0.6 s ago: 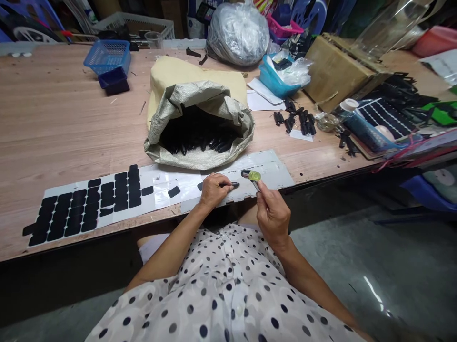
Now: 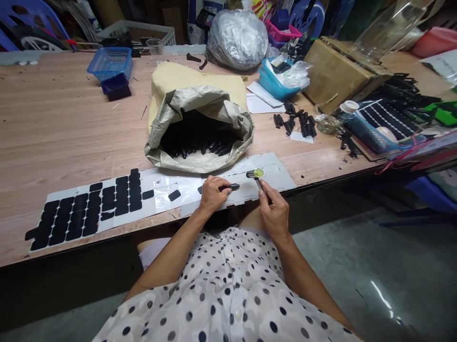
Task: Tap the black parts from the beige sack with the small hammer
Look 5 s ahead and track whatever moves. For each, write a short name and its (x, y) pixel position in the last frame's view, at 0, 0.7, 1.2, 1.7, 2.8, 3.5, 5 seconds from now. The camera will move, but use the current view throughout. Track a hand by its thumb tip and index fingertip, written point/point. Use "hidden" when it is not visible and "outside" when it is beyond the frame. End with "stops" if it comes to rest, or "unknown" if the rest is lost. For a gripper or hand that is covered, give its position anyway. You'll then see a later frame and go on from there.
small hammer with yellow and black head: (260, 186) (258, 187) (256, 190) (249, 193) (276, 173) (278, 180) (278, 180)
right hand: (261, 191)/(257, 180) (257, 194)/(254, 183) (256, 195)/(251, 184) (251, 197)/(243, 185) (277, 177)/(270, 168) (239, 190)/(238, 175) (237, 185)/(234, 177)

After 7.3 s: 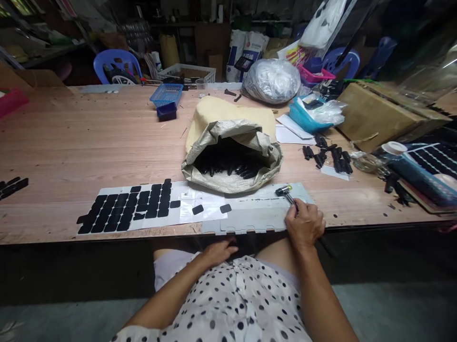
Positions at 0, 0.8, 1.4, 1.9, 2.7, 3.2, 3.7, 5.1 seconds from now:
small hammer with yellow and black head: (293, 202) (291, 203) (292, 205) (293, 205) (266, 214) (268, 212) (268, 213) (303, 206)
left hand: (237, 251)/(238, 246) (211, 173)/(208, 174) (243, 206)/(245, 203) (242, 206)/(245, 201) (243, 207)/(247, 202) (247, 206)/(249, 204) (247, 207)/(249, 205) (246, 203)/(247, 202)
right hand: (294, 205)/(292, 200) (291, 205)/(289, 200) (291, 205)/(289, 199) (290, 205)/(289, 199) (267, 215)/(257, 203) (271, 217)/(260, 204) (270, 219)/(259, 205) (304, 209)/(297, 200)

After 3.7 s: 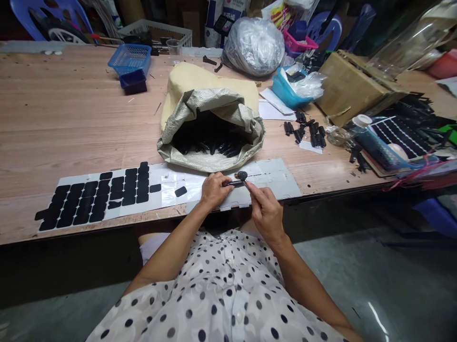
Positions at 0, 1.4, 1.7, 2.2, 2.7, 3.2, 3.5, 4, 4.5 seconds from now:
small hammer with yellow and black head: (250, 189) (282, 180) (286, 188) stops
right hand: (253, 195)/(243, 183) (283, 183)/(277, 176) (245, 186)/(242, 174) (233, 188)/(231, 183) (232, 187)/(230, 185) (227, 187)/(230, 185) (228, 188)/(229, 184) (226, 195)/(228, 188) (277, 186)/(280, 182)

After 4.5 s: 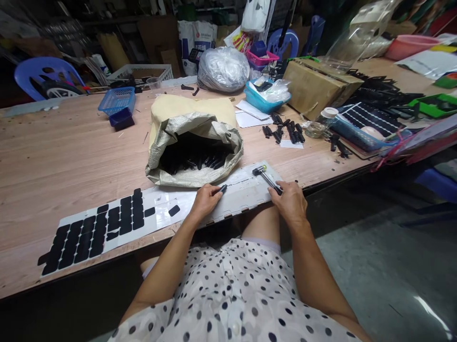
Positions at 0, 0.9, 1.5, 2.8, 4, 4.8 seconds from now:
small hammer with yellow and black head: (274, 186) (268, 187) (259, 190) (254, 195) (242, 200) (262, 185)
left hand: (220, 192)/(223, 190) (220, 192)/(224, 190) (224, 191)/(226, 196) (219, 196)/(223, 192) (218, 198)/(225, 195) (223, 201)/(227, 195)
right hand: (269, 187)/(272, 182) (267, 192)/(267, 193) (258, 195)/(260, 197) (255, 200)/(250, 193) (251, 206)/(241, 197) (268, 192)/(261, 183)

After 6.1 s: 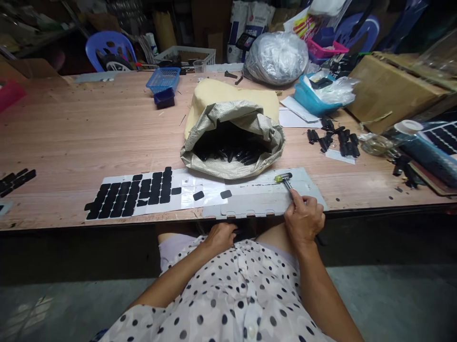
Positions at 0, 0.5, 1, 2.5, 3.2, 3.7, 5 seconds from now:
left hand: (234, 236)/(241, 230) (232, 190)/(236, 184) (217, 157)/(220, 152) (245, 192)/(244, 189) (242, 188)/(245, 188) (244, 184)/(245, 188) (250, 190)/(251, 188)

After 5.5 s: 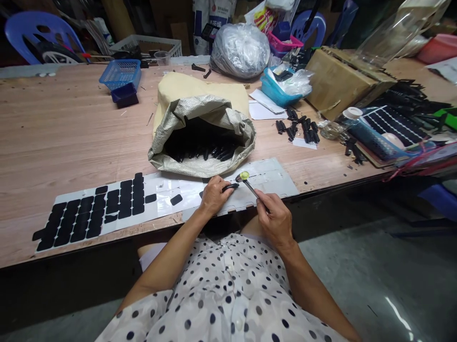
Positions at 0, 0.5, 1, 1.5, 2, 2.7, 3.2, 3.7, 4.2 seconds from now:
small hammer with yellow and black head: (254, 193) (254, 189) (247, 193) (258, 188) (272, 173) (271, 168) stops
black plastic part: (231, 186) (232, 186) (231, 186) (231, 187) (231, 184) (241, 207) hidden hidden hidden
left hand: (231, 188)/(232, 185) (231, 188)/(234, 187) (231, 190)/(233, 183) (231, 189)/(232, 178) (227, 183)/(231, 186) (235, 207)/(239, 207) unknown
right hand: (260, 199)/(250, 191) (260, 200)/(250, 191) (254, 202)/(245, 193) (264, 197)/(255, 187) (275, 180)/(269, 172) (273, 177)/(269, 169) stops

